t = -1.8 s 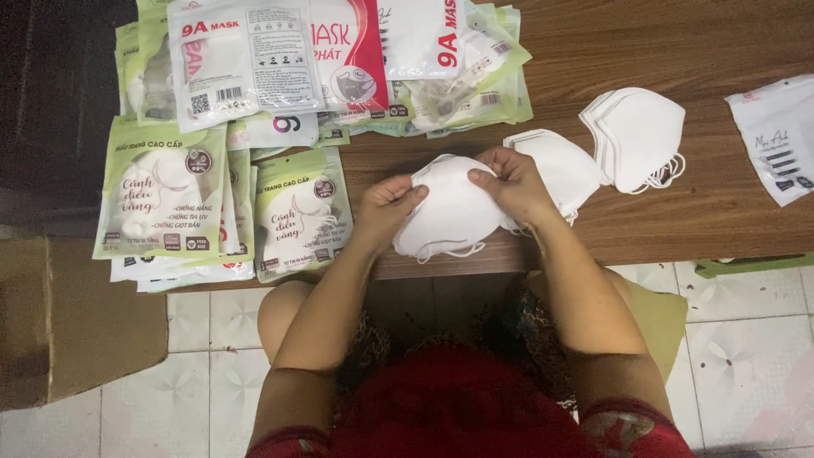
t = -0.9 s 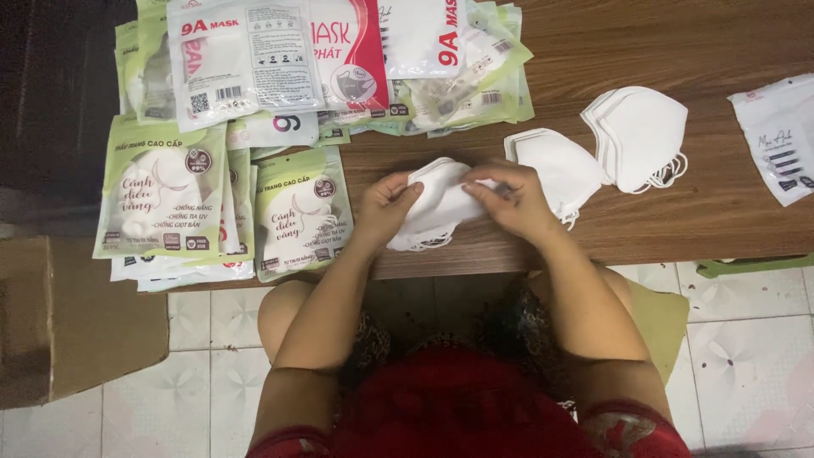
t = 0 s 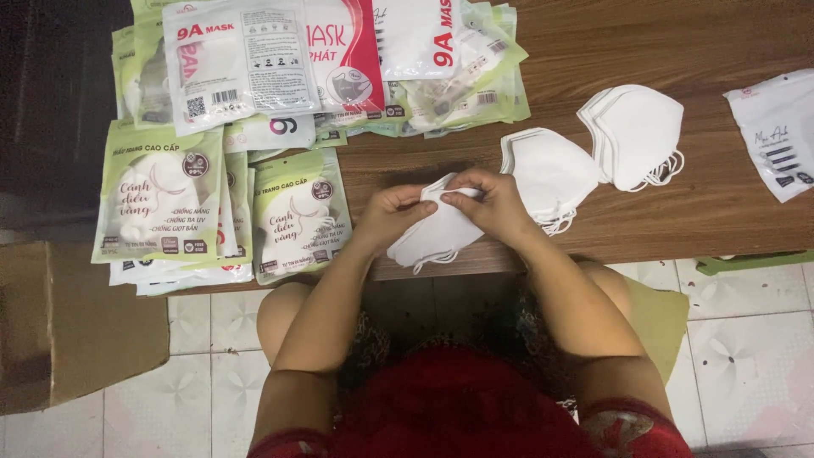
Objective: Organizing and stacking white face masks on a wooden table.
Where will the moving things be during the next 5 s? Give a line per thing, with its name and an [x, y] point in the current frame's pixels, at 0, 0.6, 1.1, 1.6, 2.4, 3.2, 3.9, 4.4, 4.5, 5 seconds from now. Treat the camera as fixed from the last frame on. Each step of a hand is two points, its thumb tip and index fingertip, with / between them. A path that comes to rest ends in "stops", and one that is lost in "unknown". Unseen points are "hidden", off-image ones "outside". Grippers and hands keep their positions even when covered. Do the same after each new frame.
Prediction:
stack of white face masks: [435, 224] [442, 212] [436, 208] [416, 210] [434, 211] [436, 205] [429, 211] [438, 216] [437, 215] [436, 204]
white face mask: [555, 170] [555, 170] [530, 180] [464, 215] [433, 219] hidden hidden hidden hidden hidden
white face mask: hidden hidden hidden [556, 163] [556, 163] [532, 182] [459, 220] [449, 221] [441, 218] hidden
white face mask: hidden hidden hidden hidden hidden hidden [555, 170] [555, 170] [555, 170] [530, 184]
left hand: [438, 207]/[437, 190] [425, 193]/[425, 182] [419, 188]/[420, 180] [422, 188]/[422, 179] [429, 192]/[427, 182] [416, 185]/[415, 176] [427, 194]/[426, 181] [430, 195]/[428, 182] [429, 193]/[426, 182] [415, 193]/[424, 179]
right hand: [444, 197]/[445, 186] [546, 170]/[551, 145] [553, 148]/[558, 133] [486, 184]/[488, 177] [454, 193]/[458, 186] [547, 158]/[552, 142] [460, 189]/[462, 182] [453, 187]/[455, 180] [465, 183]/[464, 175] [538, 176]/[547, 149]

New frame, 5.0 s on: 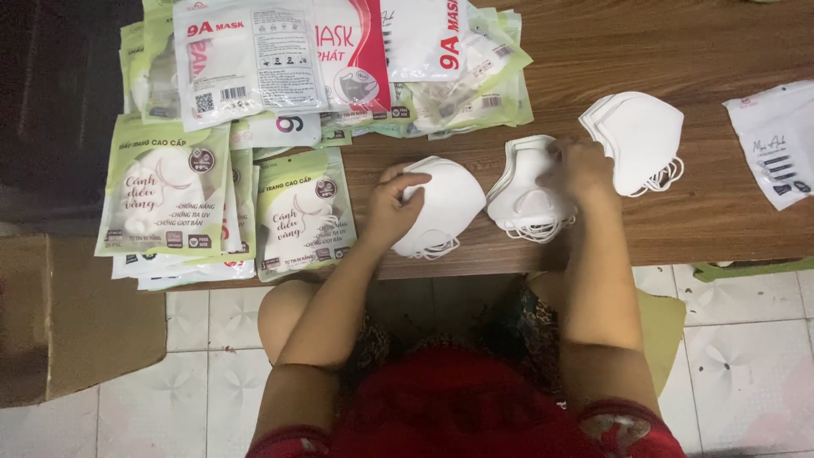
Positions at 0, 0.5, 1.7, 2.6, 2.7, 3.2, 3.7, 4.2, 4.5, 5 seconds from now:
stack of white face masks: [440, 205] [435, 204] [437, 208] [421, 193] [421, 193] [428, 205] [439, 206] [434, 194] stops
white face mask: [533, 187] [532, 188] [443, 200] hidden hidden hidden hidden hidden hidden hidden
white face mask: hidden hidden [552, 176] [529, 178] [506, 191] [457, 199] [451, 203] hidden hidden hidden
white face mask: hidden hidden hidden hidden hidden [554, 165] [554, 165] [534, 183] [534, 185] [492, 206]
left hand: [419, 193]/[429, 180] [416, 192]/[428, 184] [420, 179]/[424, 181] [391, 153]/[395, 152] [406, 151]/[411, 149] [429, 177]/[434, 174] [433, 181]/[439, 177] [413, 167]/[421, 162] [411, 168]/[420, 163] [419, 171]/[424, 165]
right hand: [541, 179]/[550, 153] [540, 176]/[546, 159] [484, 171]/[487, 161] [540, 149]/[547, 140] [513, 153]/[521, 141] [462, 177]/[469, 170] [455, 181]/[461, 174] [545, 170]/[547, 147] [542, 175]/[549, 155] [499, 191]/[505, 166]

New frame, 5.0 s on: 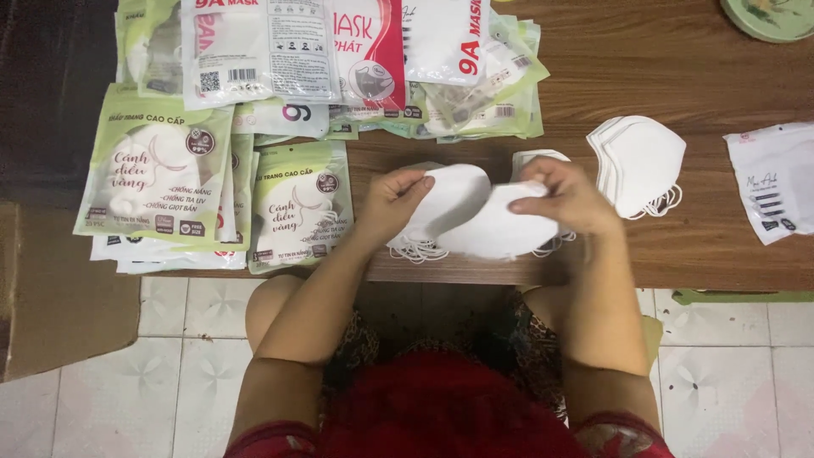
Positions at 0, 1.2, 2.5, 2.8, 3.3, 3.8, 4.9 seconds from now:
stack of white face masks: [439, 201] [442, 202] [445, 218] [445, 219] [444, 218] [449, 221] [448, 202]
white face mask: hidden [535, 199] [462, 218] [458, 218] [448, 221] [459, 224] hidden
white face mask: hidden hidden [564, 186] [564, 186] [564, 186] [564, 186] [537, 199]
left hand: [429, 178]/[434, 173] [421, 175]/[429, 169] [440, 191]/[445, 186] [443, 194]/[448, 189] [437, 185]/[444, 184] [441, 192]/[447, 192] [422, 177]/[425, 172]
right hand: [509, 207]/[517, 183] [542, 182]/[547, 163] [475, 190]/[481, 172] [470, 188]/[476, 172] [465, 185]/[467, 179] [471, 196]/[473, 186] [545, 187]/[552, 160]

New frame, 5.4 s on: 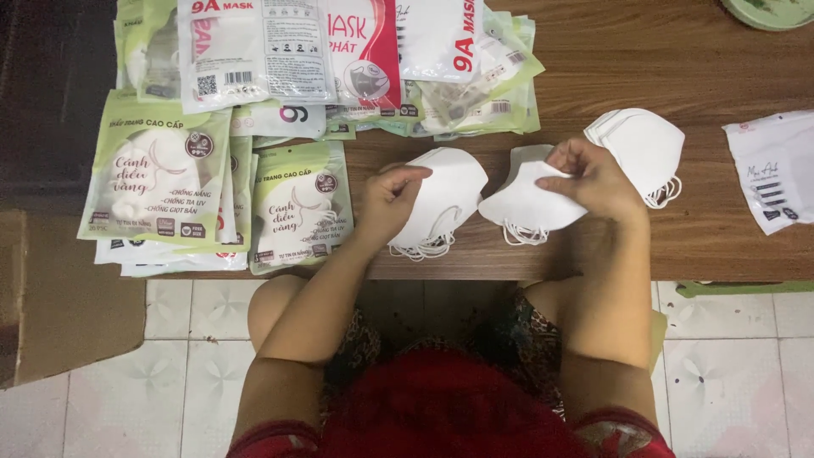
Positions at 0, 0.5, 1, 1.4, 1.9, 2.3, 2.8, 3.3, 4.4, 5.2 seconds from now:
stack of white face masks: [439, 197] [444, 216] [443, 197] [439, 196] [426, 185] [419, 184] [423, 180] [425, 188] [439, 211] [439, 219]
white face mask: [532, 198] [457, 222] hidden hidden hidden hidden hidden hidden hidden hidden
white face mask: hidden [546, 182] [546, 182] [530, 188] outside outside outside outside [530, 180] [446, 229]
left hand: [417, 176]/[428, 167] [450, 199]/[452, 184] [417, 172]/[421, 171] [414, 170]/[418, 171] [398, 162]/[402, 161] [385, 162]/[389, 158] [385, 163]/[390, 156] [390, 169]/[395, 164] [421, 181]/[423, 182] [432, 187]/[436, 189]
right hand: [539, 183]/[547, 163] [458, 211]/[464, 187] [546, 177]/[562, 147] [541, 189]/[569, 159] [592, 2]/outside outside outside outside [557, 158]/[560, 148] [466, 192]/[471, 192]

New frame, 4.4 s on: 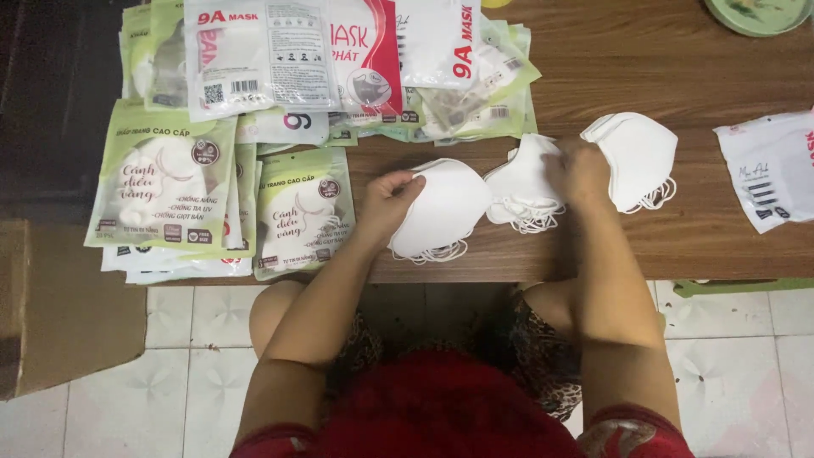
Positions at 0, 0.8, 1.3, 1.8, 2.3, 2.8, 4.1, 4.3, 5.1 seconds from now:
white face mask: [525, 174] [448, 213] hidden hidden hidden hidden hidden hidden hidden
white face mask: hidden [527, 178] [527, 178] [520, 177] [524, 180] [513, 202] hidden hidden hidden
white face mask: hidden hidden hidden hidden hidden hidden [524, 181] [525, 175] [461, 217]
right hand: [551, 157]/[553, 147] [464, 188]/[469, 189] [531, 153]/[532, 143] [546, 173]/[563, 150] [550, 169]/[562, 150] [545, 166]/[554, 152] [547, 167]/[555, 145] [556, 140]/[560, 133] [464, 179]/[462, 172]

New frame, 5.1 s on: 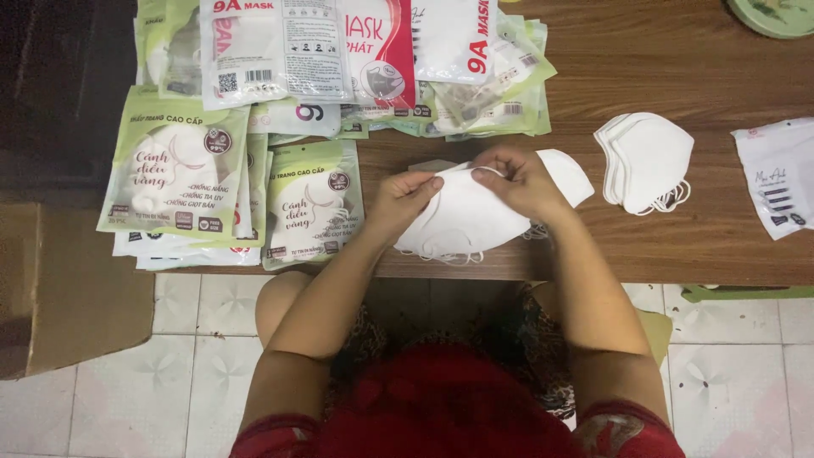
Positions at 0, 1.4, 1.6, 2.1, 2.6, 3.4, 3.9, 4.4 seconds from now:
stack of white face masks: [443, 214] [439, 191] [442, 192] [448, 206] [450, 197] [444, 203] stops
white face mask: [565, 176] [546, 154] [543, 179] [465, 203] hidden hidden hidden hidden
white face mask: hidden hidden hidden [550, 185] [550, 185] [533, 191] [533, 178] outside
left hand: [439, 180]/[442, 175] [398, 155]/[403, 150] [413, 159]/[419, 157] [434, 175]/[439, 172] [419, 170]/[422, 163] [424, 178]/[437, 170] stops
right hand: [474, 174]/[473, 167] [569, 146]/[588, 115] [556, 161]/[565, 144] [474, 182]/[478, 177] [544, 156]/[544, 142] [541, 178]/[563, 146] [558, 156]/[564, 138] outside

